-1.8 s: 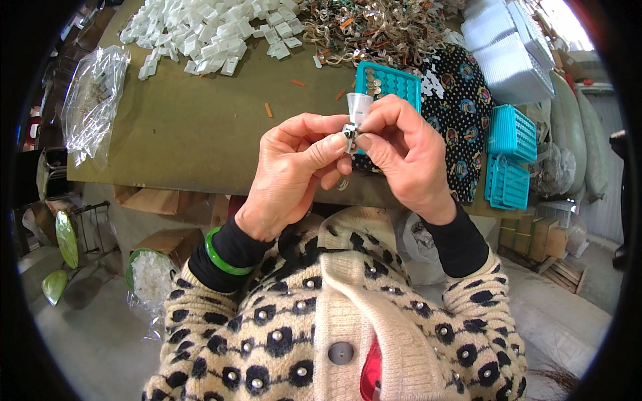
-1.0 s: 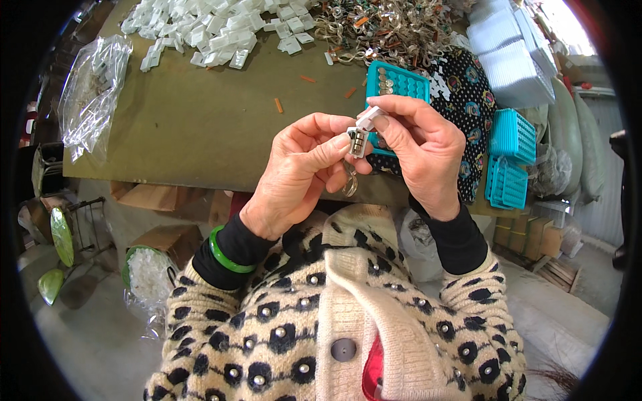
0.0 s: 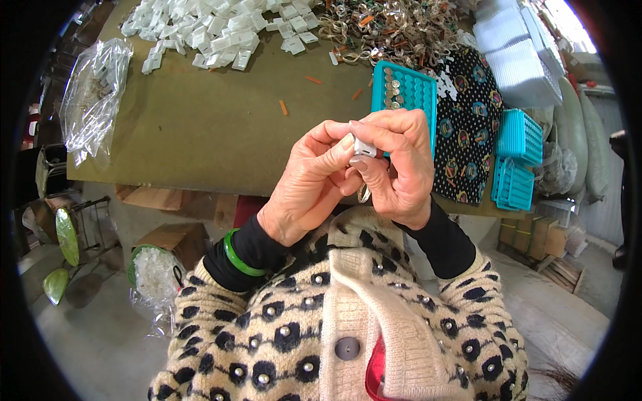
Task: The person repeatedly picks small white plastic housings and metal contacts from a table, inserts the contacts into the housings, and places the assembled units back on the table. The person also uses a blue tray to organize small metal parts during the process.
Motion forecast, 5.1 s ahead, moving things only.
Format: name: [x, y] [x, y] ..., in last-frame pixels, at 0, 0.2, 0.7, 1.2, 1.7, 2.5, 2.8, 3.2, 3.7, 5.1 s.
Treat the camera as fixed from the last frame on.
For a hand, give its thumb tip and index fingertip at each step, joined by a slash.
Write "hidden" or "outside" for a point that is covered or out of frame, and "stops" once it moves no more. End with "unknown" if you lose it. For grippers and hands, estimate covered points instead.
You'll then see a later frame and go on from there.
white plastic housing with wired contact: [364, 147] [372, 155] [370, 147] [373, 145] [366, 147] [359, 142] [354, 144] [360, 147] [369, 150] [331, 133]
left hand: [345, 136]/[353, 130] [352, 141]/[361, 141] [359, 147]/[358, 137] [360, 140]/[369, 126] [353, 140]/[364, 126] [341, 134]/[358, 120] [339, 134]/[355, 123] [343, 136]/[360, 127] [355, 138]/[369, 131] [332, 125]/[337, 116]
right hand: [351, 156]/[356, 127] [351, 160]/[365, 134] [428, 140]/[431, 121] [436, 102]/[438, 101] [451, 108]/[446, 100] [375, 139]/[373, 131] [370, 143]/[368, 135] [377, 142]/[377, 136] [385, 148]/[389, 141] outside/[463, 2]

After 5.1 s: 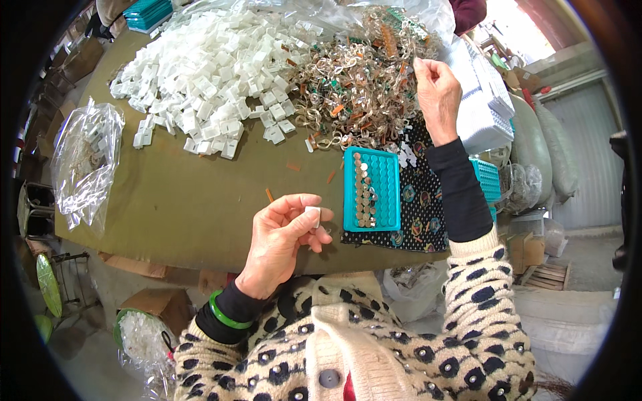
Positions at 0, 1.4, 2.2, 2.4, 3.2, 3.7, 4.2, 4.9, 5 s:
white plastic housing with wired contact: [312, 216] hidden [266, 216] [275, 229] [293, 251] hidden hidden hidden hidden
metal contact with coiled wire: hidden [341, 94] [301, 197] [292, 198] [306, 218] [303, 227] [297, 220] [297, 232] [296, 228]
metal contact with coiled wire: hidden [224, 174] [224, 174] [224, 174] [224, 174] [224, 174] [256, 171] [298, 156] [298, 156]
left hand: [312, 209]/[316, 200] [301, 197]/[305, 196] [290, 204]/[287, 193] [276, 203]/[279, 198] [285, 219]/[296, 223] [290, 224]/[298, 229] [271, 182]/[267, 169] [192, 144]/[181, 130] [186, 148]/[178, 133]
right hand: [412, 63]/[419, 70] [343, 102]/[333, 87] [305, 202]/[308, 185] [303, 206]/[305, 199] [318, 216]/[319, 218] [318, 225]/[315, 221] [314, 227]/[312, 220] [307, 236]/[309, 230] [306, 232]/[308, 227]

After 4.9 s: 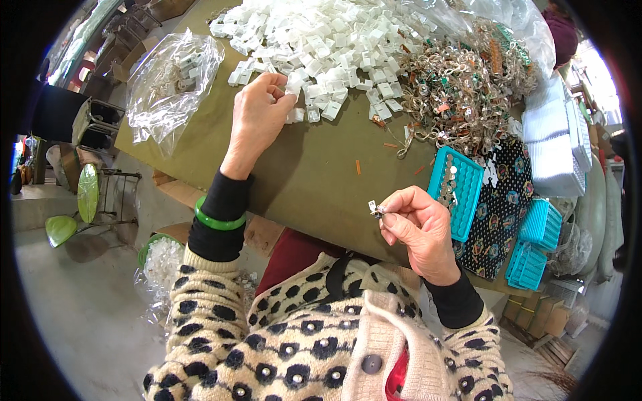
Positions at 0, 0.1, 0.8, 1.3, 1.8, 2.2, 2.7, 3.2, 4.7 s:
white hinged plastic housing: [294, 85] [289, 85] [391, 177] [396, 172] [393, 177] [395, 185] [397, 185] [390, 175] [390, 199]
metal contact with coiled wire: [376, 210] [377, 206] [426, 171] [418, 187] [411, 191] [401, 194] [397, 200] [392, 187] [386, 205]
left hand: [291, 96]/[283, 80] [285, 97]/[279, 83] [371, 175]/[398, 165] [390, 189]/[396, 164] [382, 195]/[390, 168] [387, 208]/[391, 180] [390, 210]/[393, 185] [387, 191]/[384, 178] [383, 208]/[388, 195]
right hand: [385, 216]/[388, 211] [385, 213]/[388, 208] [434, 181]/[430, 173] [426, 197]/[429, 188] [418, 202]/[421, 196] [409, 204]/[411, 201] [404, 207]/[404, 201] [405, 203]/[411, 203] [453, 178]/[458, 177]

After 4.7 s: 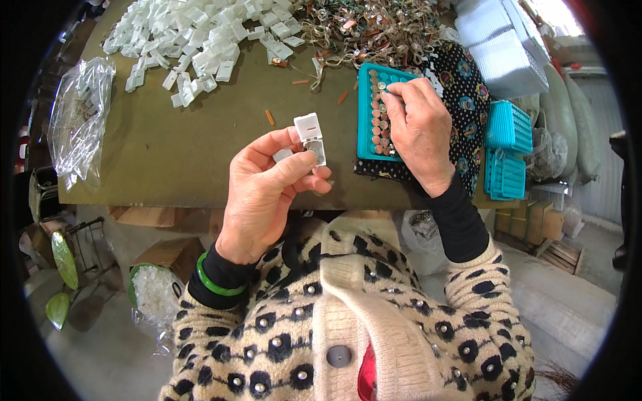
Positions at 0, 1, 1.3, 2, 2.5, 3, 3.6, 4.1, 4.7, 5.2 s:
white plastic housing with wired contact: [283, 155] [300, 150] [301, 149] [295, 141] [297, 142] [303, 140] [306, 146] [299, 145] [301, 137] [304, 141]
white hinged plastic housing: [311, 139] [326, 141] [326, 144] [326, 120] [331, 117] [340, 114] [343, 119] [331, 132] [338, 109] [344, 117]
metal contact with coiled wire: [308, 148] [323, 146] [322, 148] [323, 129] [328, 128] [334, 125] [337, 133] [335, 127] [332, 119] [338, 127]
button cell battery: hidden hidden hidden hidden hidden [375, 92] [345, 131] hidden hidden hidden
button cell battery: hidden hidden hidden hidden hidden hidden hidden [371, 82] [355, 111] [345, 127]
left hand: [305, 153]/[308, 136] [329, 152]/[328, 136] [327, 153]/[327, 135] [321, 141]/[323, 117] [327, 139]/[327, 113] [340, 137]/[336, 111] [345, 143]/[342, 120] [329, 137]/[327, 131] [321, 126]/[331, 103] [329, 133]/[335, 117]
right hand: [386, 97]/[392, 95] [375, 80]/[382, 76] [371, 79]/[372, 74] [389, 86]/[383, 80] [393, 94]/[392, 94] [383, 93]/[383, 87] [353, 137]/[353, 128] [377, 85]/[374, 78] [360, 111]/[365, 103] [349, 126]/[355, 118]

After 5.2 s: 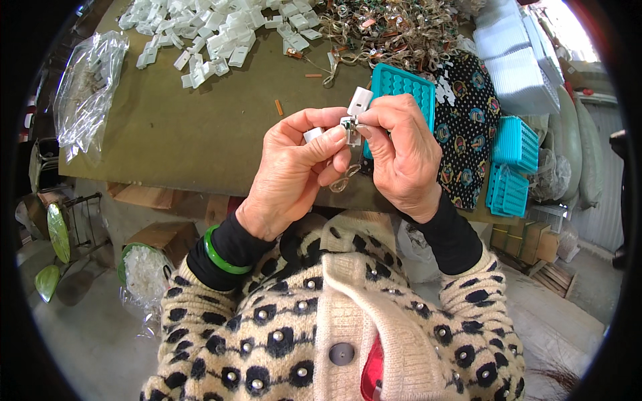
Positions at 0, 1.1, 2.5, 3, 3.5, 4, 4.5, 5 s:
white plastic housing with wired contact: [313, 134] hidden [326, 142] [329, 147] [327, 145] [310, 139] [300, 137] [309, 142]
white hinged plastic housing: [355, 114] [345, 140] [347, 142] [360, 149] [363, 148] [348, 138] [338, 136] [347, 143]
metal contact with coiled wire: [348, 123] [337, 140] hidden hidden hidden hidden hidden hidden
left hand: [339, 129]/[347, 113] [327, 142]/[339, 131] [334, 142]/[336, 124] [341, 143]/[354, 129] [348, 140]/[361, 125] [328, 129]/[345, 115] [319, 128]/[337, 115] [329, 132]/[346, 121]
right hand: [360, 124]/[367, 116] [357, 127]/[357, 112] [432, 113]/[432, 108] [445, 115]/[443, 112] [403, 135]/[401, 124] [363, 138]/[371, 131] [355, 134]/[363, 130] [359, 147]/[368, 140]

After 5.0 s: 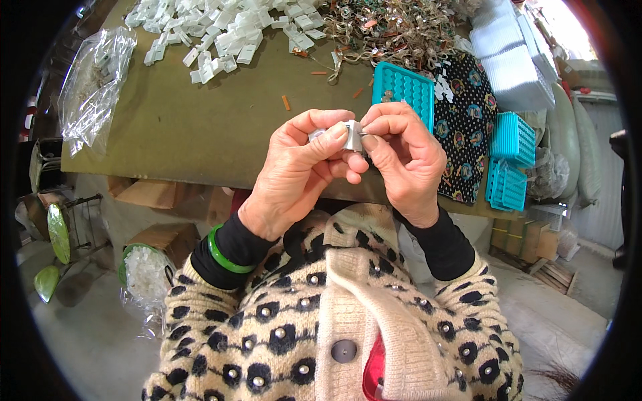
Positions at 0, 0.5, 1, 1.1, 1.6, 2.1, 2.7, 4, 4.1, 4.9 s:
white plastic housing with wired contact: [316, 134] [330, 145] [300, 134] [292, 134] [250, 113] hidden hidden hidden hidden hidden
white hinged plastic housing: [352, 135] [368, 148] [331, 145] [317, 145] [267, 133] [277, 138] [291, 146] [103, 101] [77, 77] hidden
metal contact with coiled wire: [323, 65] [323, 65] [323, 65] [321, 63] [315, 60] [314, 92] [319, 110] [343, 131] [343, 131] [329, 150]
left hand: [336, 125]/[350, 115] [354, 136]/[364, 127] [326, 128]/[328, 122] [317, 126]/[318, 121] [278, 106]/[278, 93] [304, 104]/[299, 90] [289, 105]/[297, 112] [135, 73]/[133, 77] [108, 49]/[99, 44] [260, 65]/[259, 63]
right hand: [363, 139]/[372, 132] [387, 146]/[391, 144] [352, 89]/[358, 90] [327, 67]/[335, 68] [314, 57]/[316, 54] [319, 92]/[317, 81] [335, 119]/[337, 116] [343, 138]/[344, 132] [347, 139]/[348, 133] [342, 155]/[339, 148]

